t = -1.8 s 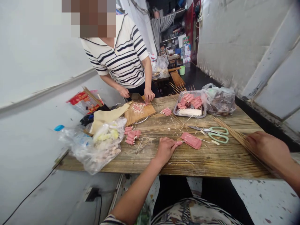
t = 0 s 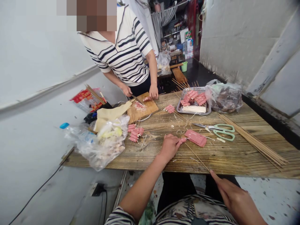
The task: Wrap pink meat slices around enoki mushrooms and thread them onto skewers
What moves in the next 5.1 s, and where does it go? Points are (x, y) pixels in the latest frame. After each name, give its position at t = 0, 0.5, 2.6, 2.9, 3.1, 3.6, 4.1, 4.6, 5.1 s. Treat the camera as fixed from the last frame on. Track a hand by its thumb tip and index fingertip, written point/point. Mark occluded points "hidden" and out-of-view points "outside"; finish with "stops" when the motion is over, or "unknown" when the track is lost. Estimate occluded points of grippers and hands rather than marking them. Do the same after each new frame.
pink meat slice: (196, 137) (196, 137) (194, 137) (194, 137) (195, 136) (179, 143) (164, 149) (164, 150) (165, 156)
left hand: (185, 142)/(186, 141) (185, 142)/(185, 142) (185, 145)/(185, 148) (186, 145)/(186, 147) (187, 143)/(187, 143) (155, 145)/(155, 138) (170, 158)/(171, 153) (160, 154)/(164, 151) (179, 122)/(182, 120)
right hand: (219, 185)/(210, 170) (220, 184)/(209, 169) (201, 142)/(195, 140) (200, 140)/(195, 141) (199, 135)/(198, 139) (170, 136)/(171, 140) (197, 114)/(197, 115) (201, 111)/(203, 113) (199, 111)/(200, 112)

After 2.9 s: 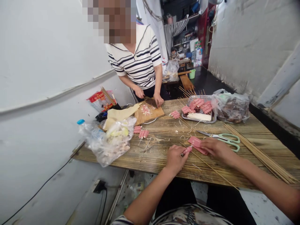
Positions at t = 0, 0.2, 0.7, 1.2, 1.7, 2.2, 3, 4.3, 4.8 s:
pink meat slice: (197, 144) (198, 143) (181, 148) (166, 152) (165, 152) (168, 158) stops
left hand: (188, 151)/(188, 153) (190, 149)/(190, 149) (158, 147)/(159, 141) (172, 162)/(173, 157) (163, 157)/(167, 154) (183, 127)/(186, 126) (202, 117)/(200, 118) (204, 118)/(203, 120) (202, 112)/(201, 115)
right hand: (203, 147)/(198, 148) (203, 142)/(201, 146) (174, 140)/(174, 145) (201, 122)/(202, 123) (206, 119)/(208, 121) (204, 119)/(205, 120) (207, 118)/(208, 119) (206, 119)/(206, 120) (205, 120)/(207, 120)

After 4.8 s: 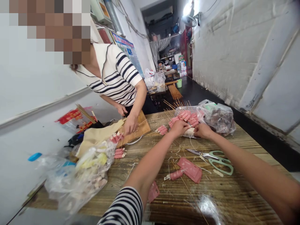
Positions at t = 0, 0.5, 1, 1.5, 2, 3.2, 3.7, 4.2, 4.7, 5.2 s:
small bunch of enoki mushrooms: hidden hidden hidden hidden hidden (182, 135) (185, 133) (183, 136) (178, 145) (175, 154)
left hand: (189, 127)/(188, 130) (190, 131)/(190, 133) (191, 133)/(192, 135) (190, 131)/(190, 134) (174, 118)/(175, 119) (183, 137)/(183, 133) (186, 139)/(188, 140) (184, 142)/(185, 143) (176, 149)/(179, 152) (173, 155)/(178, 152)
right hand: (193, 134)/(196, 134) (194, 133)/(195, 134) (194, 133)/(195, 134) (193, 133)/(195, 135) (193, 129)/(194, 131) (181, 139)/(190, 143) (186, 139)/(189, 140) (189, 141)/(192, 142) (179, 147)/(187, 151) (172, 153)/(176, 156)

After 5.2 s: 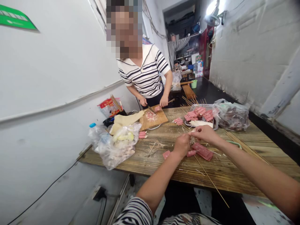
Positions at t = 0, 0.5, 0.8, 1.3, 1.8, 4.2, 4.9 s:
small bunch of enoki mushrooms: (191, 136) (178, 142) (166, 149) (161, 147) (177, 129) (199, 119) (188, 127)
left hand: (189, 137)/(193, 136) (181, 136)/(185, 133) (168, 144)/(172, 148) (162, 147)/(163, 147) (176, 130)/(173, 123) (200, 120)/(202, 119) (187, 127)/(188, 131)
right hand: (190, 133)/(193, 137) (178, 137)/(180, 140) (166, 144)/(168, 146) (161, 147)/(163, 149) (180, 129)/(181, 130) (200, 122)/(197, 123) (188, 122)/(189, 127)

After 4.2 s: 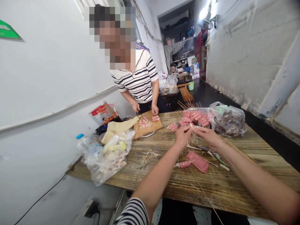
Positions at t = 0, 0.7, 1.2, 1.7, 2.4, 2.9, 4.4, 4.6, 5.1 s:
small bunch of enoki mushrooms: (192, 126) (180, 136) (170, 139) (168, 139) (157, 143) (155, 165) (162, 174) hidden hidden
left hand: (193, 127)/(195, 126) (179, 136)/(181, 140) (171, 140)/(169, 147) (164, 140)/(167, 144) (156, 143)/(158, 140) (156, 166)/(158, 164) (161, 178)/(164, 178) (159, 177)/(162, 179) (159, 175)/(162, 177)
right hand: (192, 130)/(190, 130) (180, 131)/(181, 135) (174, 138)/(174, 141) (170, 140)/(169, 138) (155, 144)/(158, 142) (153, 165)/(157, 166) unknown

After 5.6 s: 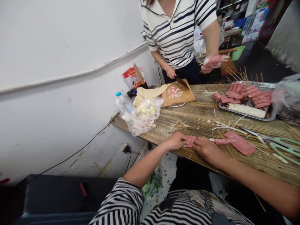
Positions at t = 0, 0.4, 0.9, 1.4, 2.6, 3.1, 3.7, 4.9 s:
left hand: (189, 143)/(190, 146) (193, 148)/(193, 146) (191, 145)/(189, 147) unknown
right hand: (192, 148)/(191, 149) (190, 145)/(192, 149) (191, 145)/(193, 146) (191, 145)/(193, 148) (191, 144)/(194, 148) (189, 143)/(193, 146) (191, 142)/(192, 144) (191, 139)/(191, 141)

